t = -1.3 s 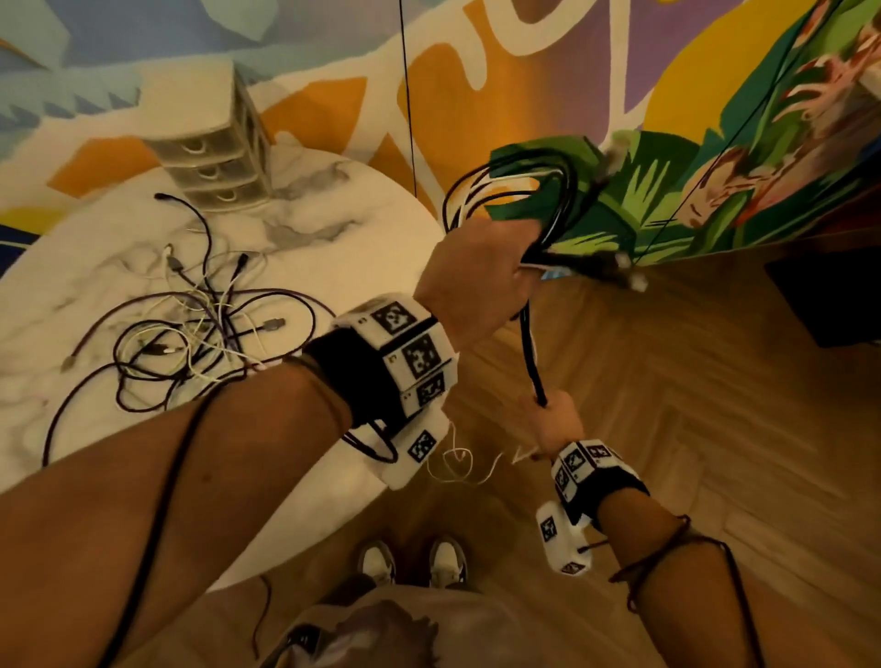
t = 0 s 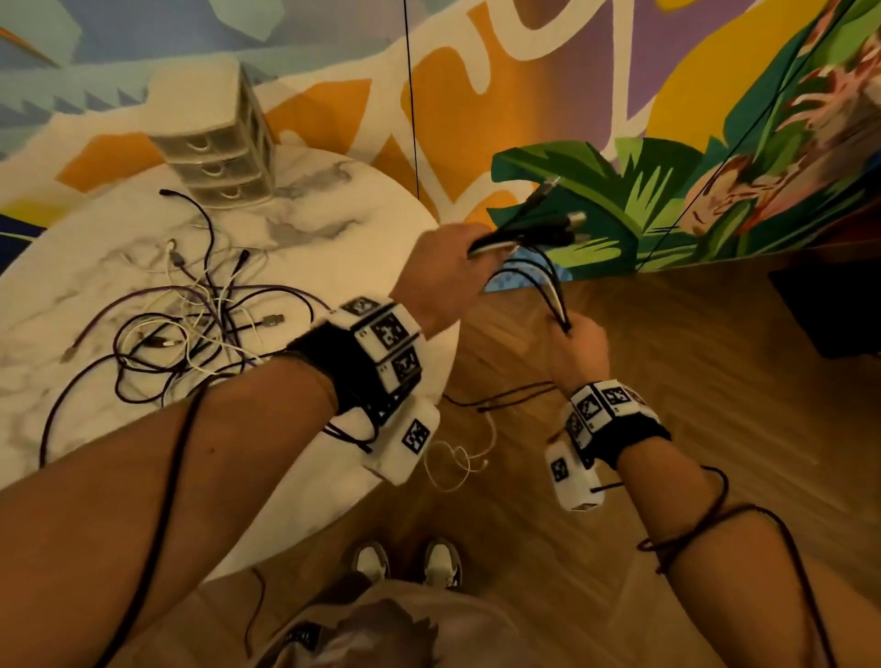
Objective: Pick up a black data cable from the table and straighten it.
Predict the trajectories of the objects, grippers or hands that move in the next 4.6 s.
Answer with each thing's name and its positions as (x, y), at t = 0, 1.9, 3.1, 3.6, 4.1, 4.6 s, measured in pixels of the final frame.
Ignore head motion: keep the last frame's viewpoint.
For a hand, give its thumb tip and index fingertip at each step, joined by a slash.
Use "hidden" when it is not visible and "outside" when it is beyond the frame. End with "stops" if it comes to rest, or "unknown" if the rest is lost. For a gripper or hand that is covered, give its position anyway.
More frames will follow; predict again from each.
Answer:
bundle of black and white cables: (523, 255) (455, 354) (309, 375) (273, 384) (336, 406) (316, 336)
long black data cable: (220, 306) (220, 306) (215, 378) (198, 344) (201, 339) (231, 320)
left hand: (508, 241)/(500, 265) (469, 326)/(465, 302) (245, 446)/(249, 434) (206, 351)/(232, 351) (210, 327)/(226, 345) (266, 397)/(272, 428)
right hand: (553, 317)/(550, 339) (416, 356)/(416, 356) (297, 393)/(297, 425) (258, 393)/(250, 400) (299, 403)/(289, 423) (284, 316)/(274, 341)

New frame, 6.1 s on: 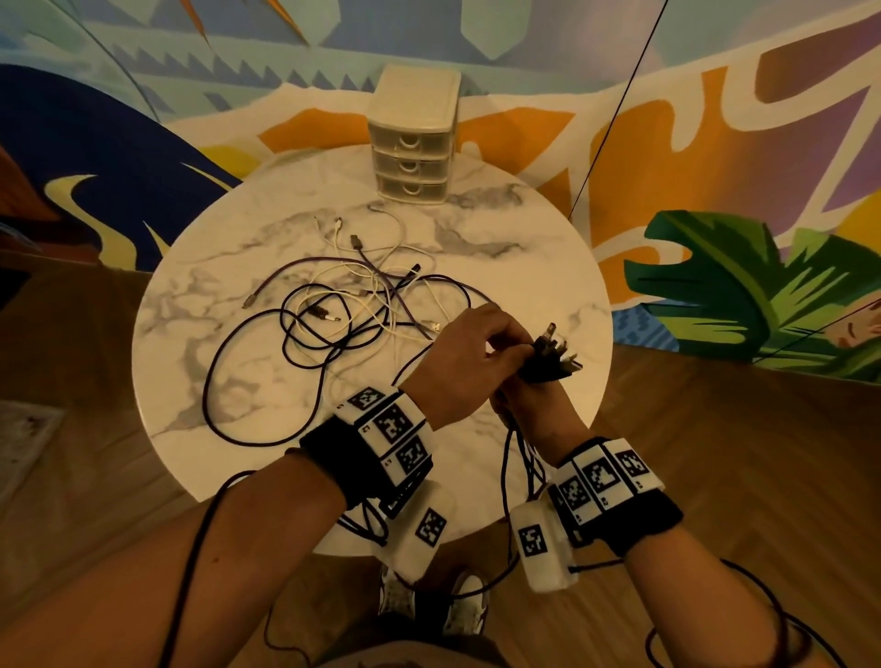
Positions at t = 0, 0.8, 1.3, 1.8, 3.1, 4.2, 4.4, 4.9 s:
bundle of black and white cables: (537, 375) (560, 389) (518, 348) (560, 359) (623, 323) (558, 312) (490, 308) (537, 280)
long black data cable: (434, 344) (417, 378) (459, 330) (453, 341) (483, 258) (502, 230) (548, 296) (452, 293)
left hand: (526, 344)/(528, 344) (421, 380)/(412, 384) (459, 360)/(478, 371) (465, 316)/(473, 339) (402, 260)/(402, 273) (393, 281)/(397, 279) (429, 314)/(437, 311) (374, 347)/(368, 329)
right hand: (497, 359)/(496, 381) (528, 360)/(503, 399) (477, 325)/(481, 358) (535, 342)/(512, 358) (606, 261)/(578, 280) (535, 270)/(487, 286) (449, 289)/(429, 311) (501, 252)/(482, 286)

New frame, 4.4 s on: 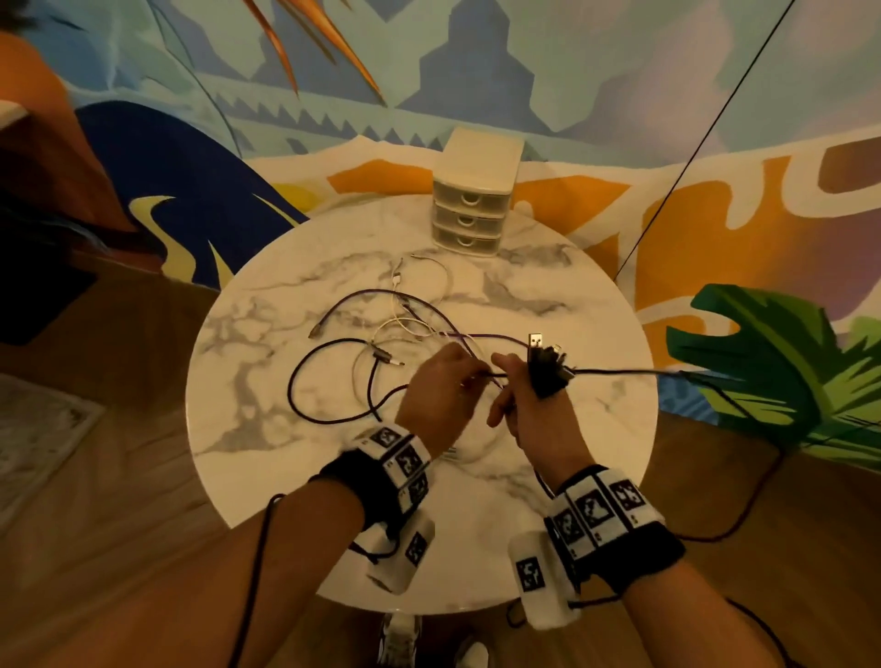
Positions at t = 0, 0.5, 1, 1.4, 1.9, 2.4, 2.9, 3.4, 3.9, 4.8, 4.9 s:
bundle of black and white cables: (546, 377) (598, 358) (615, 376) (670, 385) (697, 398) (712, 436) outside outside outside outside outside
long black data cable: (606, 372) (507, 355) (494, 369) (520, 354) (520, 348) (562, 497) (748, 542) (719, 605) (741, 530) hidden hidden
left hand: (481, 373)/(489, 370) (421, 396)/(416, 377) (400, 365)/(406, 364) (399, 335)/(402, 341) (336, 317)/(335, 327) (502, 549)/(481, 517) (699, 542)/(667, 574) (765, 514)/(763, 565) (683, 521)/(669, 560) outside outside
right hand: (507, 354)/(485, 373) (563, 325)/(542, 357) (582, 339)/(571, 381) (644, 338)/(618, 377) (675, 356)/(653, 393) (670, 400)/(667, 443) outside/(836, 560) outside outside outside outside

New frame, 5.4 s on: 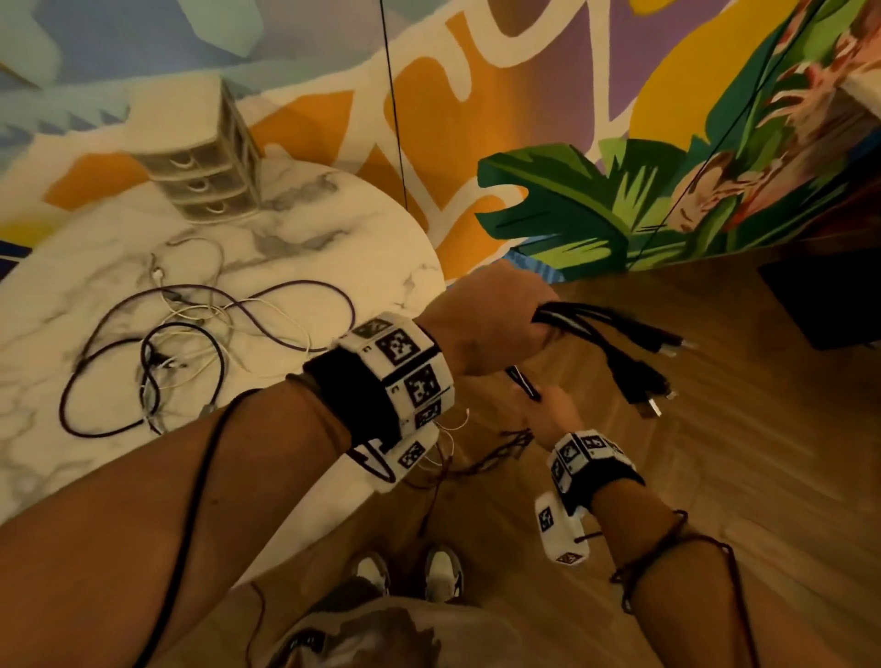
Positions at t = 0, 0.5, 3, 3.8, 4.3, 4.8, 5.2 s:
bundle of black and white cables: (557, 320) (531, 235) (353, 340) (382, 295) (474, 306) (471, 225) (484, 231)
left hand: (561, 309)/(527, 331) (540, 210)/(513, 263) (319, 316)/(318, 293) (336, 250)/(321, 280) (497, 315)/(484, 333) (465, 214)/(468, 218) (482, 231)/(483, 233)
right hand: (506, 383)/(523, 417) (588, 310)/(582, 302) (307, 337)/(296, 363) (504, 421)/(508, 440) (448, 363)/(441, 362) (521, 412)/(528, 426) (547, 398)/(554, 416)

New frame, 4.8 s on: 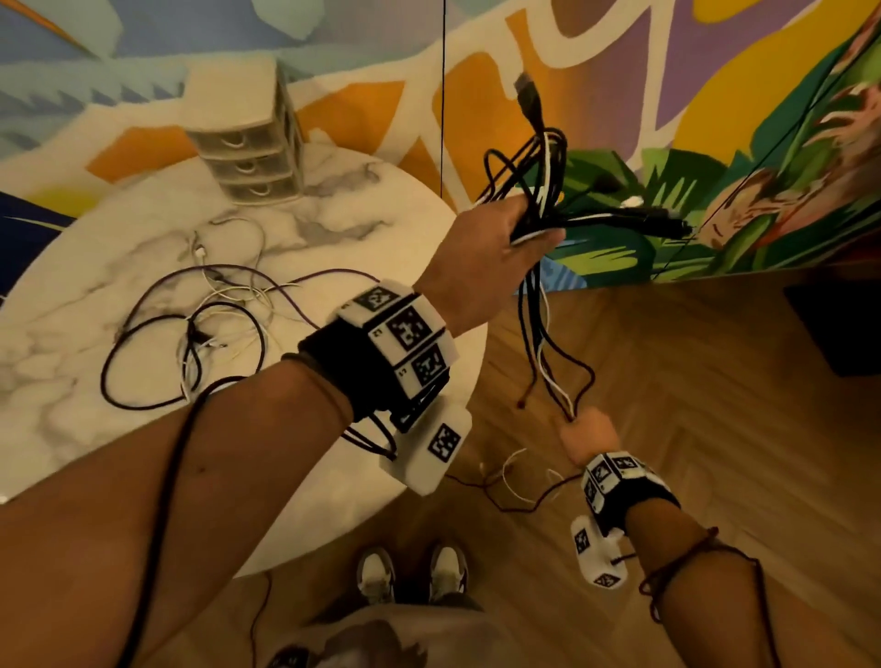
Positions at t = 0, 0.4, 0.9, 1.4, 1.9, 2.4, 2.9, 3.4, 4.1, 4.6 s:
bundle of black and white cables: (537, 227) (549, 235) (547, 180) (508, 185) (502, 182) (528, 183) (556, 218) (573, 283) (545, 287) (567, 278)
left hand: (554, 218)/(554, 222) (569, 237)/(567, 238) (565, 172)/(566, 165) (526, 183)/(522, 188) (522, 179)/(519, 185) (549, 179)/(551, 176) (580, 208)/(583, 194) (590, 281)/(582, 283) (578, 300)/(573, 313) (542, 312)/(536, 308)
right hand: (559, 418)/(566, 433) (587, 406)/(592, 424) (616, 470)/(626, 487) (613, 461)/(626, 491) (642, 448)/(644, 476) (629, 441)/(630, 474) (603, 445)/(614, 437) (534, 325)/(537, 317) (564, 308)/(532, 300) (527, 266)/(498, 298)

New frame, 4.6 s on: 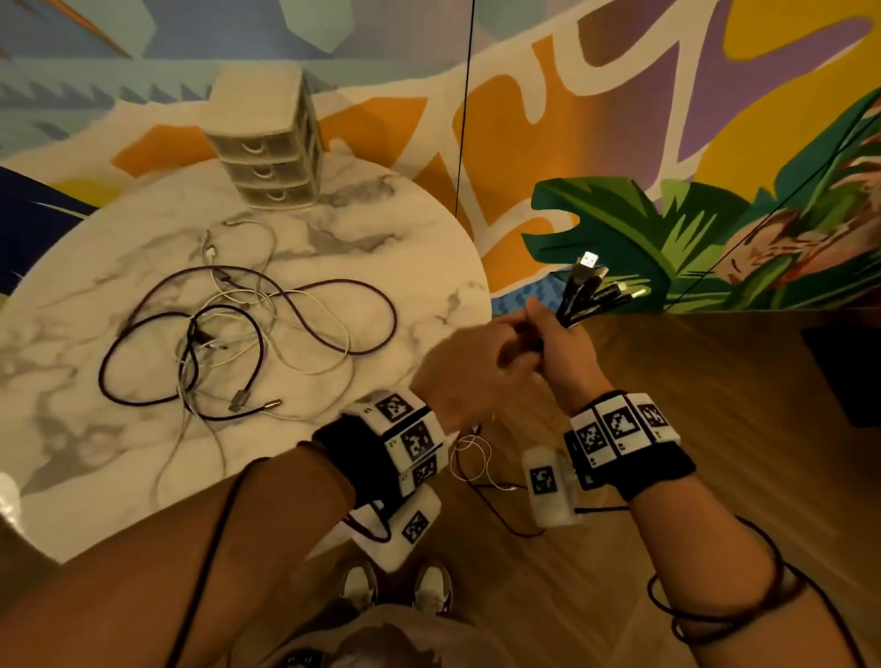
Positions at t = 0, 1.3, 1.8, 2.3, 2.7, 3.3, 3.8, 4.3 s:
bundle of black and white cables: (569, 314) (425, 381) (418, 384) (319, 322) (325, 331) (384, 316) (373, 321) (399, 300)
short black data cable: (190, 337) (190, 337) (188, 351) (37, 343) (57, 346) (217, 407) (229, 321) (248, 373)
left hand: (540, 348)/(535, 342) (379, 336)/(384, 328) (284, 411)/(265, 400) (274, 304)/(279, 296) (272, 313)/(310, 294) (244, 415)/(243, 428) (210, 327)/(205, 351) (230, 401)/(236, 408)
right hand: (530, 298)/(497, 328) (396, 374)/(369, 416) (384, 379)/(356, 408) (282, 331)/(263, 359) (294, 344)/(284, 377) (362, 267)/(359, 343) (338, 289)/(304, 363) (377, 268)/(326, 281)

